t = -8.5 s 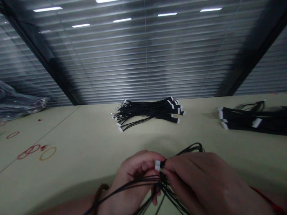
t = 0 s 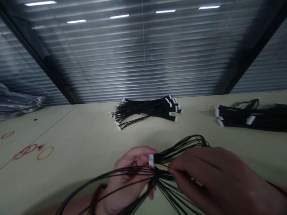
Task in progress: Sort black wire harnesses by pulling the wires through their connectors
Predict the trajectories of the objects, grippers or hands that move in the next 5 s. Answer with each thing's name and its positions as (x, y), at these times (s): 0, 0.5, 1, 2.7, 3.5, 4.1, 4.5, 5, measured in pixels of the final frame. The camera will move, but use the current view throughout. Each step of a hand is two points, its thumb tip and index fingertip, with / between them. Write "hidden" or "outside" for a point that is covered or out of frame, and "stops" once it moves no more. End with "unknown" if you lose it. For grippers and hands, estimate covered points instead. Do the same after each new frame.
looped black wire harness with white connector: (156, 172) (157, 172) (159, 177) (152, 159) (156, 171) (158, 174) (161, 179) (157, 173)
right hand: (179, 169)/(172, 176) (181, 177)/(169, 183) (179, 174)/(171, 186) unknown

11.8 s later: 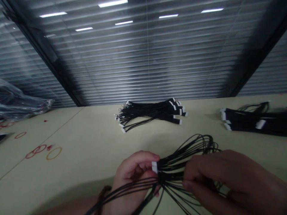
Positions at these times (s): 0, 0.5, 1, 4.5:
looped black wire harness with white connector: (161, 177) (167, 184) (152, 156) (157, 168)
left hand: (155, 176)/(156, 160) (165, 178)/(169, 169) (153, 151)/(149, 142) (155, 166)/(153, 151)

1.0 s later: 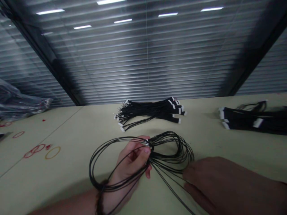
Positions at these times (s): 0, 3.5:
looped black wire harness with white connector: (151, 154) (156, 165)
left hand: (152, 149)/(148, 140) (154, 163)/(152, 148)
right hand: (191, 182)/(196, 196) (201, 159)/(205, 166)

